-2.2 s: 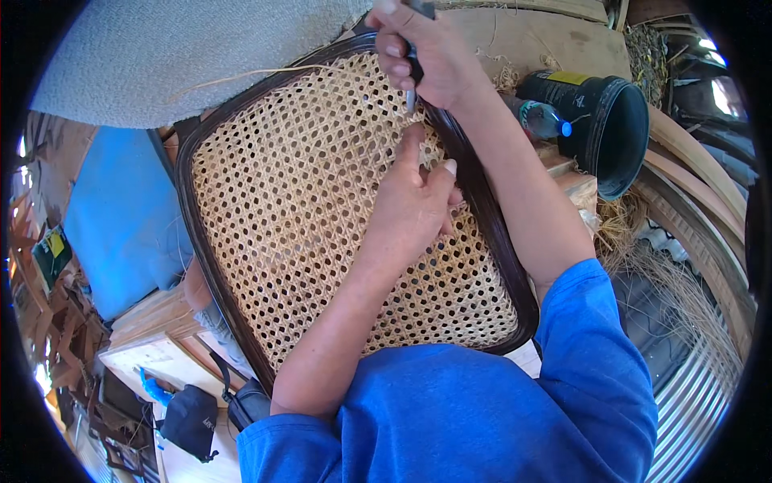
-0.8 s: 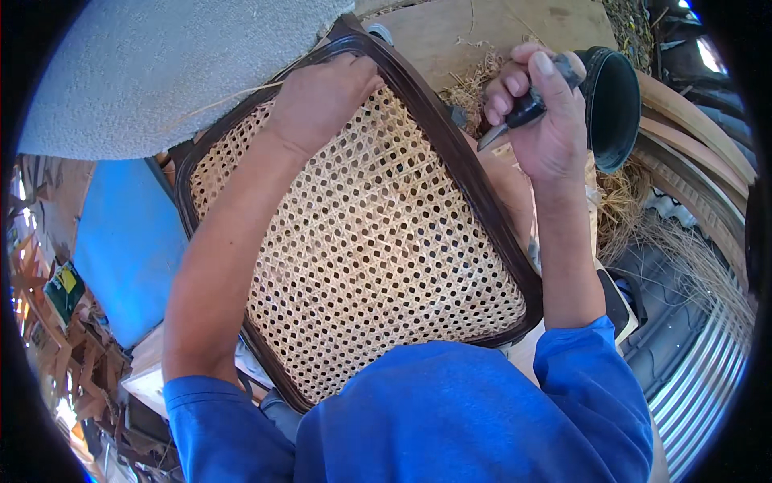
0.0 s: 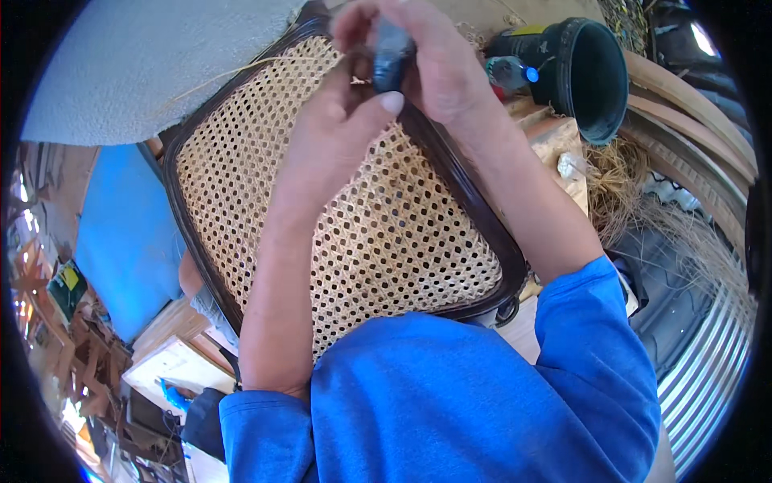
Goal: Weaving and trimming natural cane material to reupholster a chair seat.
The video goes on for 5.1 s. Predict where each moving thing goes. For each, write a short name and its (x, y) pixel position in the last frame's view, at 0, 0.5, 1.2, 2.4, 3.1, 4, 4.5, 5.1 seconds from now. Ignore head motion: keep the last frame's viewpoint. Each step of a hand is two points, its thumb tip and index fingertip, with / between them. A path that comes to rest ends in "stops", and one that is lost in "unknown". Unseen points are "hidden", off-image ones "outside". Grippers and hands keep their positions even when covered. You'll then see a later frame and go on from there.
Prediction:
small knife with dark handle: (388, 58) (367, 66) (242, 184) (293, 218) (251, 148) hidden hidden hidden
thin cane strand: (229, 75) (229, 75) (229, 75) (217, 79) (224, 95) (221, 49) (284, 42) (287, 49)
left hand: (393, 101)/(383, 73) (404, 122)/(390, 99) (256, 186)/(253, 173) (292, 234)/(285, 214) (263, 150)/(265, 170) (332, 45)/(330, 37) (275, 83)/(272, 92) (288, 70)/(294, 75)
right hand: outside/(349, 19) (537, 128)/(514, 104) (513, 206)/(510, 202) (283, 58)/(282, 53) (291, 67)/(295, 63) (261, 40)/(265, 37) (328, 38)/(337, 35) (332, 38)/(344, 42)

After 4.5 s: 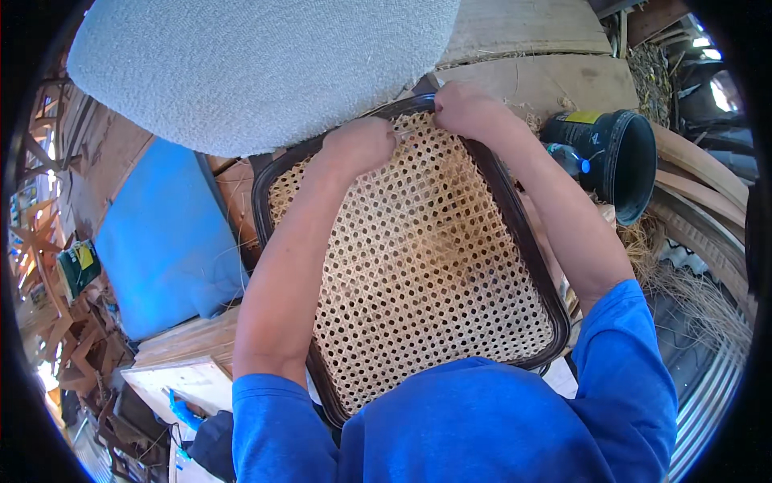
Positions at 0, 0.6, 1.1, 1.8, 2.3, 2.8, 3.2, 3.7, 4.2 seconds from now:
small knife with dark handle: hidden hidden hidden (301, 144) (270, 143) (275, 138) (257, 147) (370, 129) (394, 119)
thin cane strand: (416, 112) (421, 121) (426, 130) (346, 138) (345, 131) (373, 112) (355, 126) (405, 122) (406, 96)
left hand: (389, 144)/(378, 149) (405, 136)/(404, 140) (404, 149)/(402, 149) (300, 151)/(289, 159) (270, 149)/(266, 161) (272, 141)/(266, 155) (257, 156)/(257, 168) (399, 139)/(383, 149) (398, 130)/(388, 126)
right hand: (441, 113)/(446, 111) (450, 117)/(456, 122) (456, 116)/(457, 124) (436, 122)/(435, 117) (423, 123)/(420, 120) (412, 128)/(409, 122) (434, 105)/(432, 98) (518, 178)/(519, 172) (502, 207)/(503, 198)

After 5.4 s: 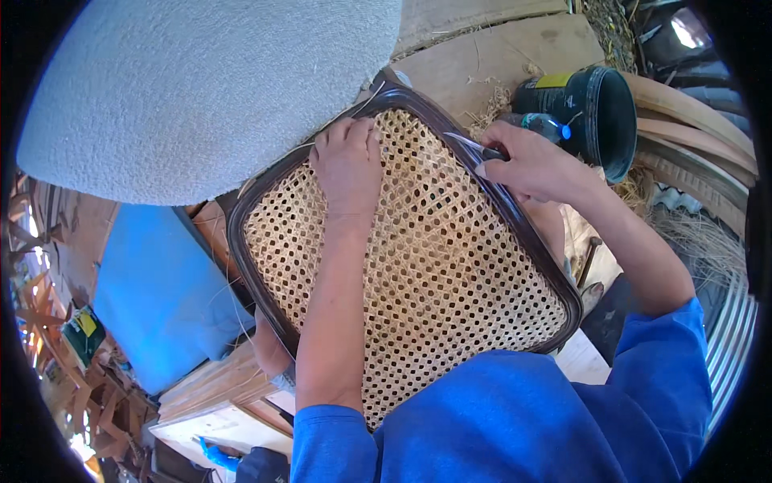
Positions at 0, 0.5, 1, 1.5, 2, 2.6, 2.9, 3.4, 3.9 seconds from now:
small knife with dark handle: (482, 150) (476, 146) (456, 140) (451, 136) (462, 142) (462, 142) (451, 135) (464, 146) (480, 211)
thin cane strand: (362, 104) (293, 157) (292, 156) (294, 154) (285, 161) (286, 167) (288, 163) (277, 171) (264, 179)
left hand: (374, 136)/(368, 127) (373, 133)/(371, 128) (374, 132)/(370, 126) (374, 130)/(369, 125) (370, 132)/(366, 127) (368, 131)/(368, 129) (377, 128)/(370, 125) (372, 135)/(364, 140) (358, 129)/(343, 144)
right hand: (488, 167)/(494, 167) (482, 159)/(489, 145) (476, 138)/(496, 143) (458, 130)/(480, 124) (481, 150)/(486, 143) (481, 153)/(476, 138) (482, 147)/(448, 128) (490, 163)/(466, 127) (494, 226)/(470, 191)

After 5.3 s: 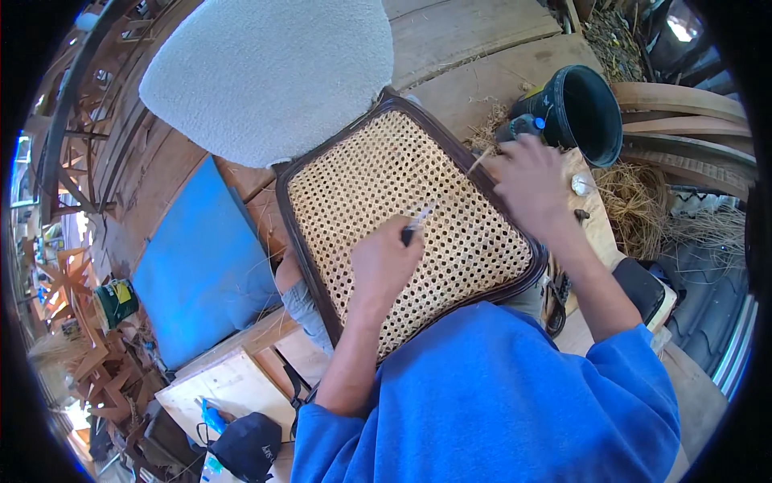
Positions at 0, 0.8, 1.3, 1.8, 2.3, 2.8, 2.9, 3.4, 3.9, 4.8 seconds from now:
small knife with dark handle: (411, 228) (390, 133) (403, 129) (396, 129) (388, 128) (381, 128) (395, 129) (356, 134) (318, 141) (342, 135)
thin cane strand: (480, 161) (425, 126) (425, 125) (423, 126) (498, 106) (482, 102) (485, 103) (494, 103) (481, 108) (491, 101)
left hand: (419, 231)/(408, 231) (390, 143)/(382, 152) (389, 136)/(384, 142) (394, 132)/(386, 132) (403, 131)/(394, 133) (376, 132)/(366, 137) (385, 134)/(378, 136) (388, 136)/(392, 136) (367, 125)/(362, 133) (379, 129)/(383, 128)
right hand: (506, 168)/(506, 165) (435, 119)/(443, 119) (435, 113)/(441, 113) (433, 115)/(437, 113) (425, 118)/(429, 114) (406, 112)/(415, 110) (410, 112)/(419, 109) (419, 113)/(423, 112) (423, 123)/(415, 114) (409, 110)/(414, 106)

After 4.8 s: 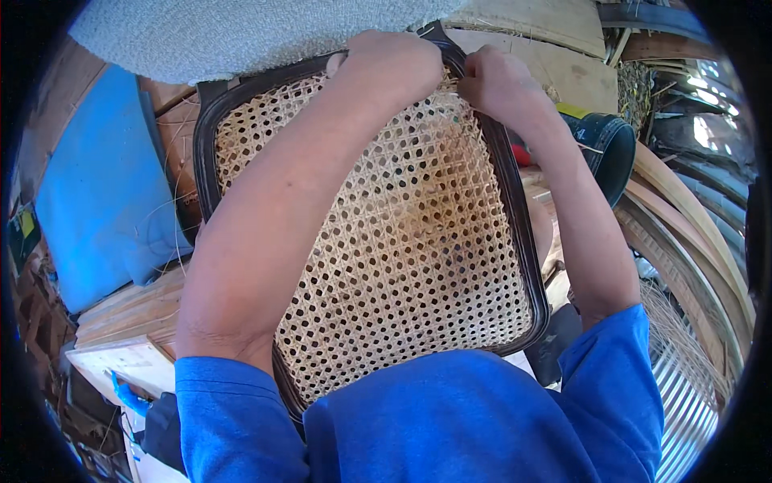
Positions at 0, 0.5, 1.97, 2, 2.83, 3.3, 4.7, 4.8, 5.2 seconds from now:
small knife with dark handle: (337, 63) hidden hidden hidden hidden (416, 66) (488, 150) stops
thin cane strand: (581, 146) (488, 112) (404, 65) (400, 61) (378, 47) hidden (407, 59) stops
left hand: (404, 81)/(403, 78) (418, 85)/(409, 81) (289, 17)/(272, 29) (286, 14)/(268, 28) (266, 2)/(246, 20) outside/(446, 28) (406, 77)/(378, 79) stops
right hand: (463, 78)/(468, 73) (456, 78)/(457, 69) (399, 57)/(395, 48) (393, 54)/(389, 44) (402, 66)/(400, 63) (486, 62)/(442, 97) (498, 185)/(506, 151) stops

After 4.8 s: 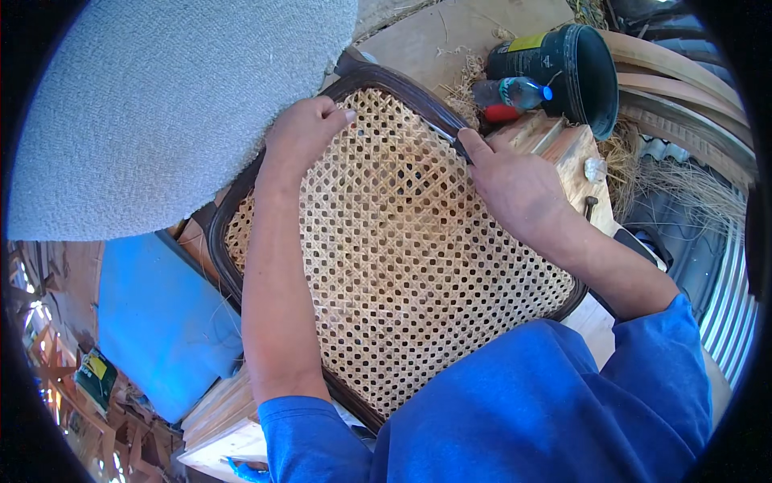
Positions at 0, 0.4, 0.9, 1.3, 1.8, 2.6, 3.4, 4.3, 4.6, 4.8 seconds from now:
small knife with dark handle: (456, 144) (459, 144) (372, 212) (331, 225) (315, 205) hidden hidden (346, 117) hidden hidden
thin cane strand: (341, 104) (339, 105) (328, 117) (281, 153) (317, 118) (348, 85) (428, 114) (356, 113) hidden hidden
left hand: (352, 117)/(332, 132) (349, 115)/(333, 128) (379, 180)/(392, 196) (314, 178)/(341, 190) (307, 159)/(318, 181) (356, 142)/(347, 147) (345, 123)/(335, 128) (327, 129)/(313, 130) (331, 125)/(320, 126) (339, 126)/(326, 131)
right hand: (479, 171)/(473, 135) (481, 168)/(474, 136) (407, 233)/(399, 189) (339, 112)/(331, 103) (351, 100)/(332, 95) (369, 84)/(367, 81) (379, 94)/(381, 83) (355, 89)/(358, 78) (362, 93)/(363, 82) (361, 98)/(362, 83)

